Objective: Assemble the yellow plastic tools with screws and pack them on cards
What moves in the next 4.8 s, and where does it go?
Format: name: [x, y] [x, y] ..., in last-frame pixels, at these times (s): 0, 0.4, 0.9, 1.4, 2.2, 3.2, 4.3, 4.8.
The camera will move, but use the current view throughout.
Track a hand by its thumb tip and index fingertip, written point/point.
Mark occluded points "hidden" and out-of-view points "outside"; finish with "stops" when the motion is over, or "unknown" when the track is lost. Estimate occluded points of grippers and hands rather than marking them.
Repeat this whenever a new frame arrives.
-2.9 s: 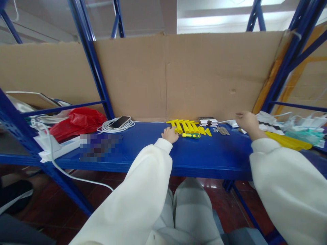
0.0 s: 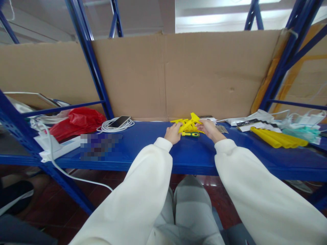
yellow plastic scraper handle: [187, 125] [183, 124] [184, 131] stops
metal scraper blade: hidden hidden hidden hidden [221, 128] [205, 116] [190, 128] [191, 127]
right hand: [197, 121]/[197, 121] [189, 125]/[191, 131] [190, 126]/[192, 131] [219, 127]/[224, 127] [221, 128]/[229, 130] [209, 119]/[209, 120] [188, 132]/[195, 133] [187, 130]/[195, 131]

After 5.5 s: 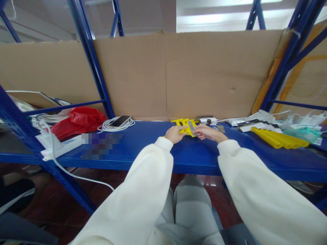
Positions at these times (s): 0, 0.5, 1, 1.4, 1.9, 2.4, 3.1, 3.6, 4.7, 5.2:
yellow plastic clamp plate: hidden hidden hidden hidden hidden [207, 130] [207, 129] [210, 123] [191, 132] [193, 131]
left hand: [185, 133]/[187, 126] [185, 134]/[192, 129] [186, 135]/[194, 129] [186, 135]/[194, 130] [186, 132]/[192, 127] [184, 132]/[190, 127] [184, 133]/[190, 128] [185, 135]/[190, 130] [185, 136]/[187, 121] [185, 135]/[189, 127]
right hand: [188, 133]/[196, 130] [190, 129]/[196, 129] [190, 126]/[194, 127] [190, 124]/[195, 127] [195, 120]/[198, 123] [207, 131]/[209, 130] [210, 131]/[211, 129] [211, 119]/[210, 119] [186, 130]/[191, 132] [195, 124]/[197, 124]

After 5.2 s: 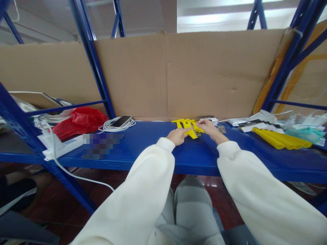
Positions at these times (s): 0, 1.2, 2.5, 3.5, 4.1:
yellow plastic clamp plate: [193, 131] [193, 137] [195, 137] [189, 128] [189, 127]
left hand: [185, 135]/[190, 127] [186, 137]/[191, 133] [188, 138]/[194, 133] [183, 133]/[186, 123] [183, 132]/[185, 124]

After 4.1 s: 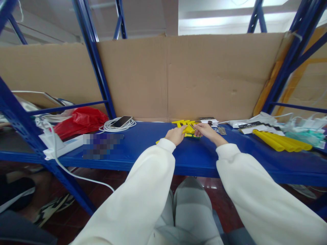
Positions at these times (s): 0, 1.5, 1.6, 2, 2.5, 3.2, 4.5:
yellow plastic clamp plate: [189, 128] [184, 124] [184, 123] [184, 123] [184, 124] [184, 125] [181, 125]
right hand: [194, 126]/[193, 130] [214, 132]/[215, 130] unknown

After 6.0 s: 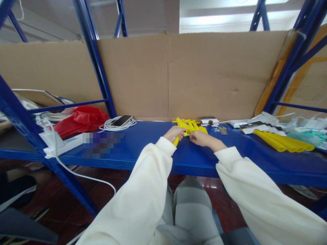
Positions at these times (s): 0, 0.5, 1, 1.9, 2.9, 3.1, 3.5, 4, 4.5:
green and yellow screwdriver: [188, 135] [188, 135] [188, 135] [188, 135] [193, 130] [196, 126] [202, 120] stops
right hand: [192, 139]/[189, 142] [193, 137]/[189, 139] [191, 128]/[191, 129] [190, 127]/[194, 123] [193, 134]/[195, 129] [192, 125]/[199, 123] [201, 114]/[206, 115] stops

